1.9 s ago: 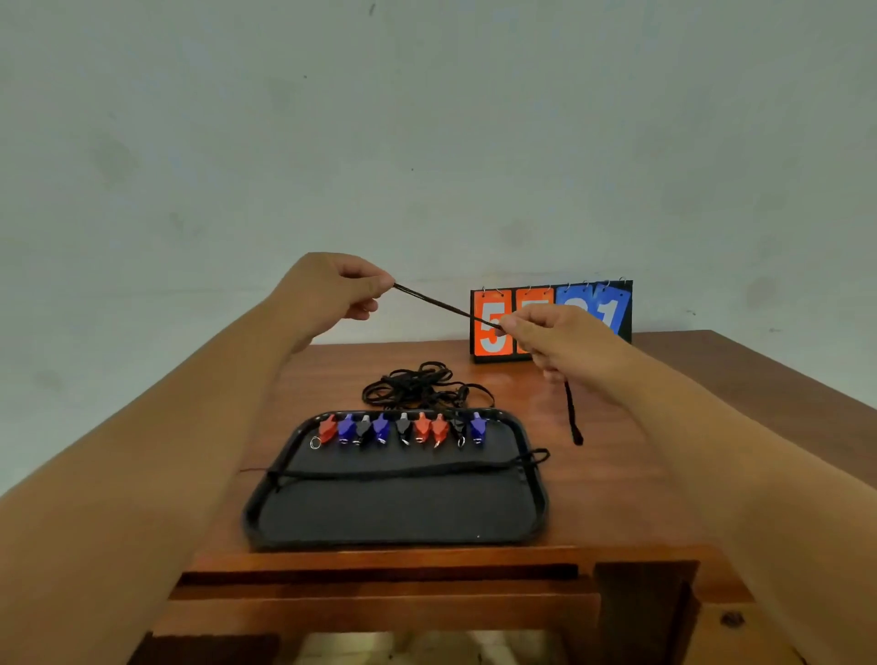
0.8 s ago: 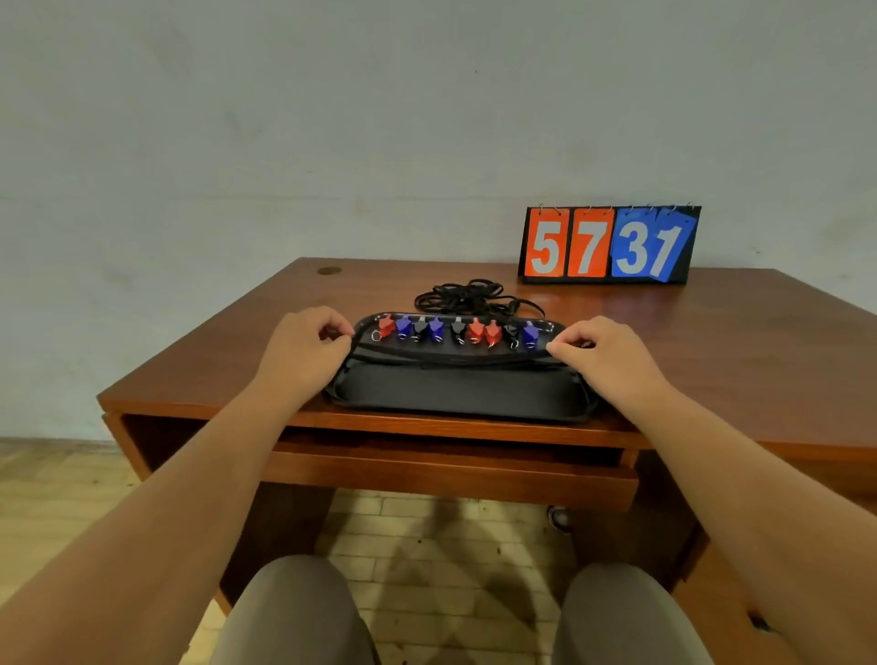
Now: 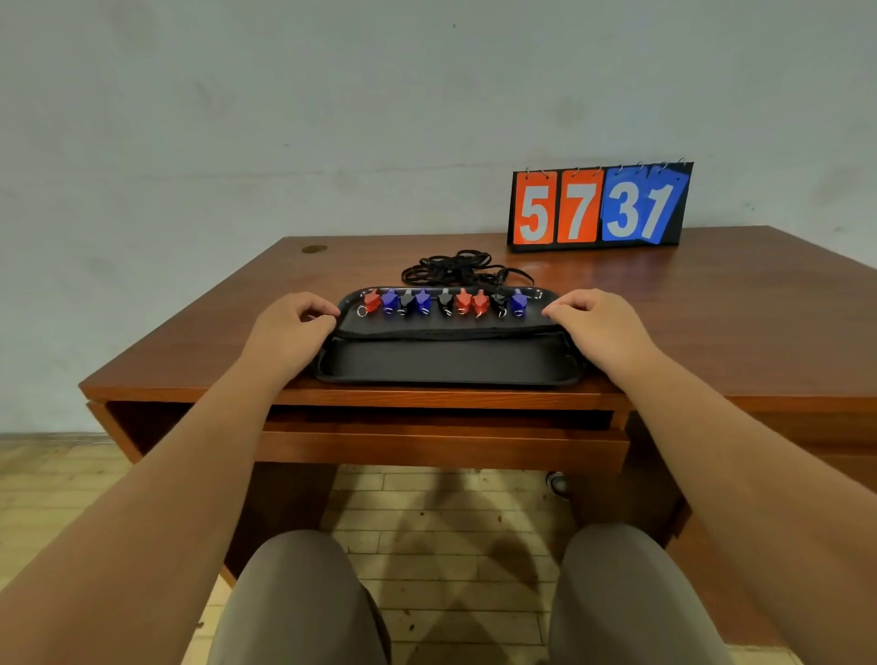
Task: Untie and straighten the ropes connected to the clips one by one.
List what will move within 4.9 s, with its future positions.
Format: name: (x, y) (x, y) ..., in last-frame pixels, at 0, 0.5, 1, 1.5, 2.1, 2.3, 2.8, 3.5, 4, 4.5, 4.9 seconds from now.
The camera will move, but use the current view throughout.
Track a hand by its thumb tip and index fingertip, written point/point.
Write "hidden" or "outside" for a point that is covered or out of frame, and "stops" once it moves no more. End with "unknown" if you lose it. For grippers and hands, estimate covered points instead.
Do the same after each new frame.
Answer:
black lanyard cord: (441, 333) (455, 344) stops
black lanyard cord: hidden hidden hidden (471, 274) (530, 248) (531, 244) (526, 237) (530, 238) (520, 260) (554, 235) (557, 220)
left hand: (331, 314)/(341, 312) (393, 270)/(400, 279) (467, 252)/(474, 259) (466, 279)/(485, 279) (518, 237)/(524, 238) (509, 240)/(516, 244) (471, 215)/(481, 216) (453, 217)/(459, 210) (492, 209)/(489, 199) (541, 212)/(551, 205) (545, 193)/(557, 189)
right hand: (553, 303)/(545, 308) (571, 285)/(562, 289) (551, 255)/(543, 260) (545, 254)/(536, 263) (539, 244)/(533, 239) (557, 240)/(547, 243) (588, 247)/(577, 245) (621, 256)/(615, 255) (567, 228)/(571, 231) (547, 233)/(560, 216) (550, 219)/(543, 225)

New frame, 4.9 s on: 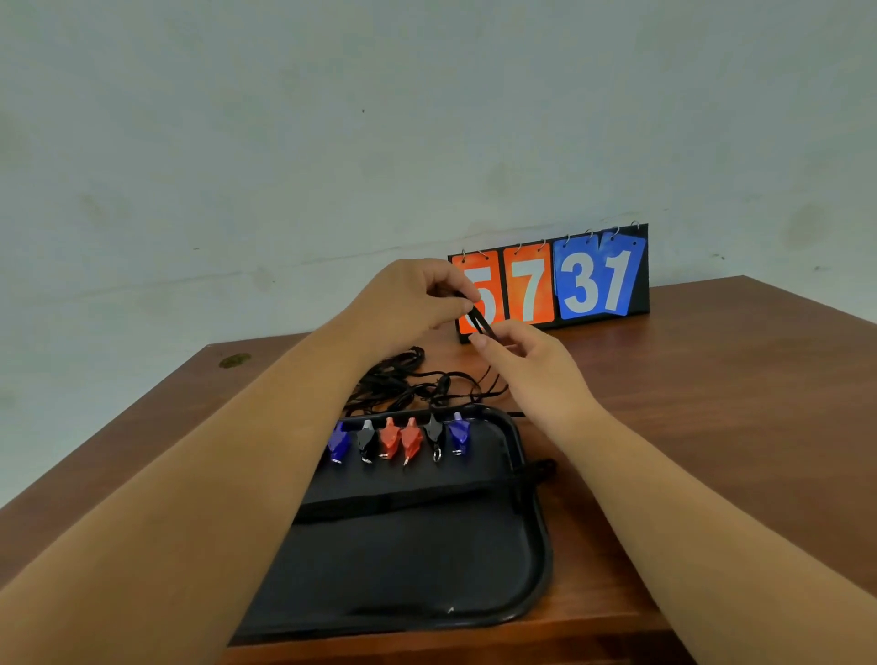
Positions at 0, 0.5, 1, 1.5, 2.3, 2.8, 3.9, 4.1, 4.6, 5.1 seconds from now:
black lanyard cord: (486, 333) (479, 307) (492, 285) (416, 270) (405, 316) (346, 411) (374, 463) (376, 471) (375, 480) (394, 495)
left hand: (467, 301)/(479, 296) (396, 221)/(410, 218) (342, 126)/(346, 119) (240, 55)/(257, 52) (162, 245)/(178, 243) (174, 428)/(186, 424) (185, 503)/(200, 499) (190, 503)/(205, 499) (185, 501)/(199, 499) (210, 450)/(224, 441)
right hand: (478, 333)/(471, 339) (454, 250)/(438, 250) (424, 180)/(380, 193) (332, 115)/(300, 160) (324, 278)/(304, 288) (412, 404)/(396, 409) (495, 451)/(483, 443) (496, 452)/(483, 450) (501, 448)/(488, 460) (485, 394)/(476, 399)

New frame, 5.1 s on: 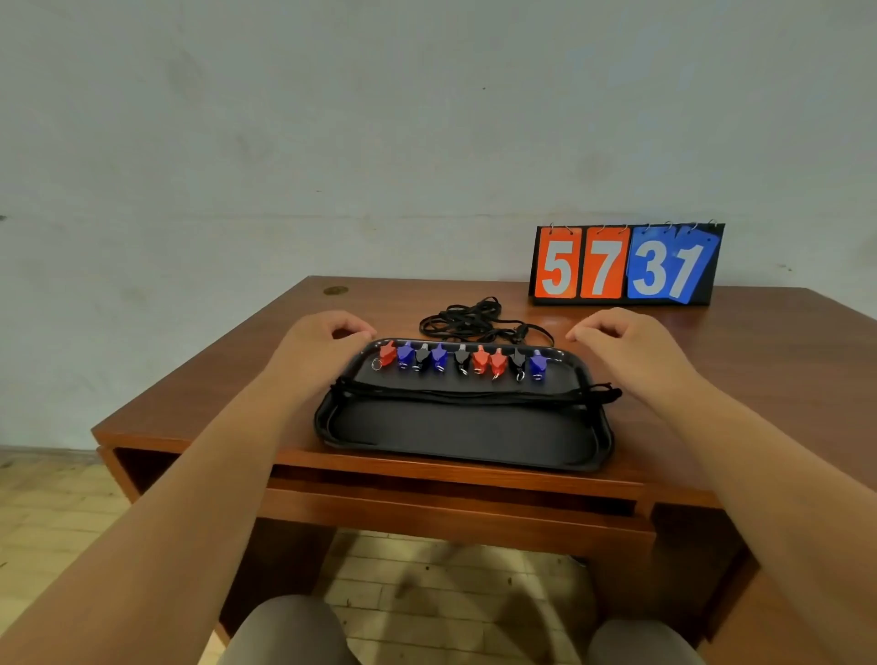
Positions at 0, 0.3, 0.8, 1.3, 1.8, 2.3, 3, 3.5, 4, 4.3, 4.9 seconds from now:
black lanyard cord with metal clip: hidden hidden (514, 328) (530, 320) (586, 302) (572, 309) (595, 295) (560, 312) (546, 276) (519, 246) (477, 185)
left hand: (367, 334)/(375, 331) (431, 321)/(438, 313) (503, 316)/(512, 314) (529, 307)/(530, 304) (570, 289)/(577, 286) (489, 275)/(496, 281) (588, 305)/(589, 285) (563, 300)/(567, 300) (570, 236)/(570, 241) (533, 176)/(537, 179) (391, 119)/(396, 115)
right hand: (576, 328)/(567, 332) (571, 309)/(558, 310) (589, 318)/(572, 320) (580, 321)/(568, 319) (582, 310)/(571, 308) (615, 297)/(614, 284) (605, 293)/(605, 287) (626, 283)/(603, 276) (539, 301)/(548, 275) (515, 247)/(519, 226) (501, 208)/(495, 209)

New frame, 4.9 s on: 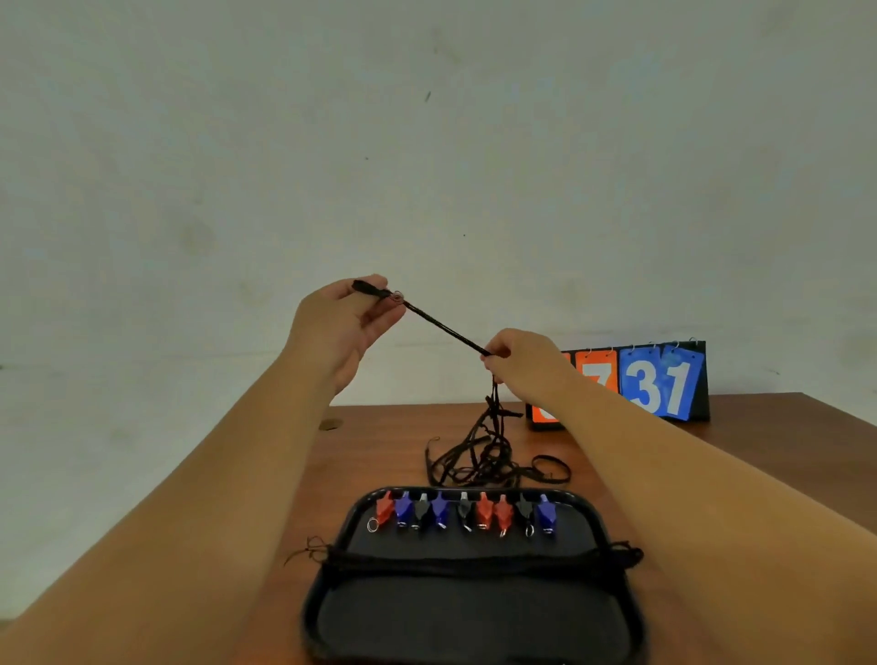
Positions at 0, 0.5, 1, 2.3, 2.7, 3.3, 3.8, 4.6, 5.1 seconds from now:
black lanyard cord with metal clip: (466, 341) (461, 359) (494, 379) (502, 385) (500, 383) (479, 462) (465, 514) (470, 542) (469, 552)
left hand: (381, 296)/(386, 291) (372, 395)/(382, 382) (469, 373)/(472, 363) (512, 403)/(515, 394) (450, 408)/(459, 401) (379, 455)/(398, 465) (338, 519)/(344, 516) (334, 541)/(346, 537) (335, 543)/(352, 536)
right hand: (491, 356)/(485, 357) (518, 345)/(511, 340) (508, 345)/(494, 343) (528, 324)/(522, 333) (584, 350)/(568, 351) (596, 447)/(587, 440) (596, 509)/(590, 509) (601, 543)/(601, 569) (597, 540)/(595, 546)

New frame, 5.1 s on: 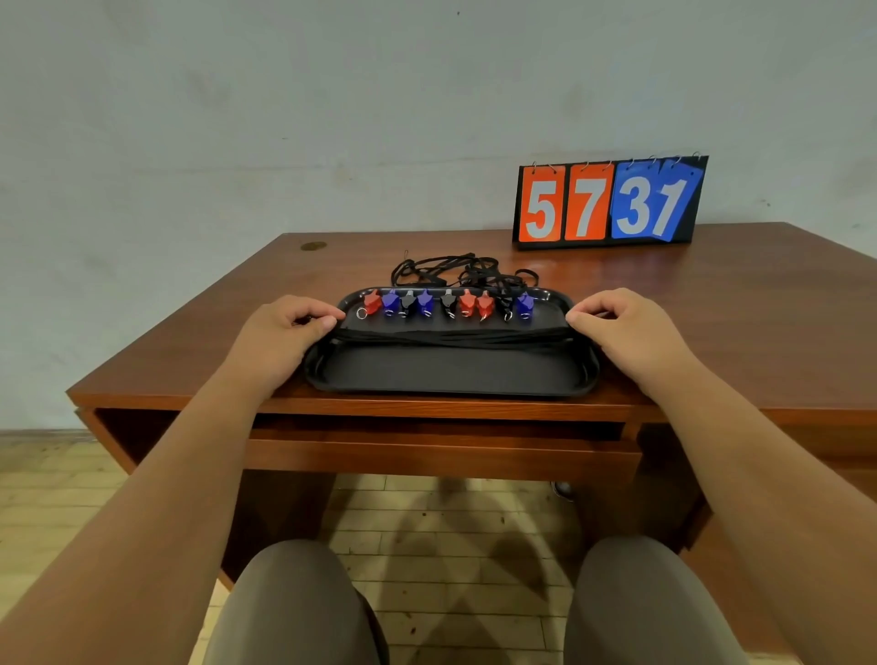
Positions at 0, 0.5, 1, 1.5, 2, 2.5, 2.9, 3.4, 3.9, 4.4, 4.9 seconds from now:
black round lanyard cord: hidden hidden hidden hidden hidden (499, 271) (530, 252) (536, 226) (523, 212) (559, 255) (562, 261)
left hand: (327, 314)/(342, 310) (320, 314)/(343, 311) (329, 316)/(339, 315) (314, 301)/(326, 294) (422, 268)/(436, 272) (490, 274)/(506, 268) (518, 241)/(522, 245) (487, 220)/(492, 222) (464, 189)/(467, 192) (566, 217)/(565, 222) (581, 218)/(580, 209)
right hand: (570, 310)/(568, 314) (561, 324)/(554, 322) (561, 323)/(553, 323) (571, 303)/(564, 306) (565, 275)/(556, 284) (537, 259)/(531, 258) (530, 263)/(527, 259) (589, 230)/(584, 231) (592, 247)/(585, 220) (582, 224)/(605, 207) (572, 230)/(605, 222)

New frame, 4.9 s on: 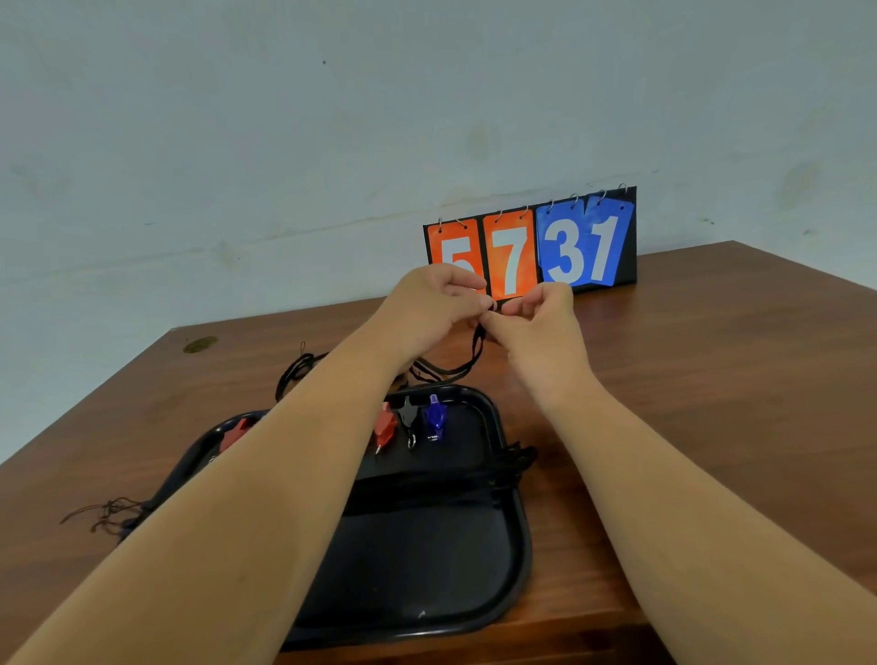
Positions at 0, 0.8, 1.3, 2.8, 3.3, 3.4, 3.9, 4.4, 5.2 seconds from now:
black round lanyard cord: (474, 354) (479, 325) (454, 302) (321, 306) (294, 446) (299, 464) (303, 499) (301, 504) (305, 513)
left hand: (487, 299)/(486, 284) (432, 332)/(447, 332) (356, 281)/(368, 287) (88, 325)/(121, 309) (70, 462)/(97, 450) (77, 483)/(103, 464) (93, 507)/(104, 487) (100, 511)/(103, 492) (90, 516)/(100, 494)
right hand: (479, 314)/(519, 298) (534, 282)/(521, 298) (566, 294)/(552, 307) (528, 247)/(532, 298) (492, 396)/(498, 421) (486, 413)/(492, 438) (487, 440)/(493, 460) (482, 449)/(499, 473) (484, 451)/(494, 440)

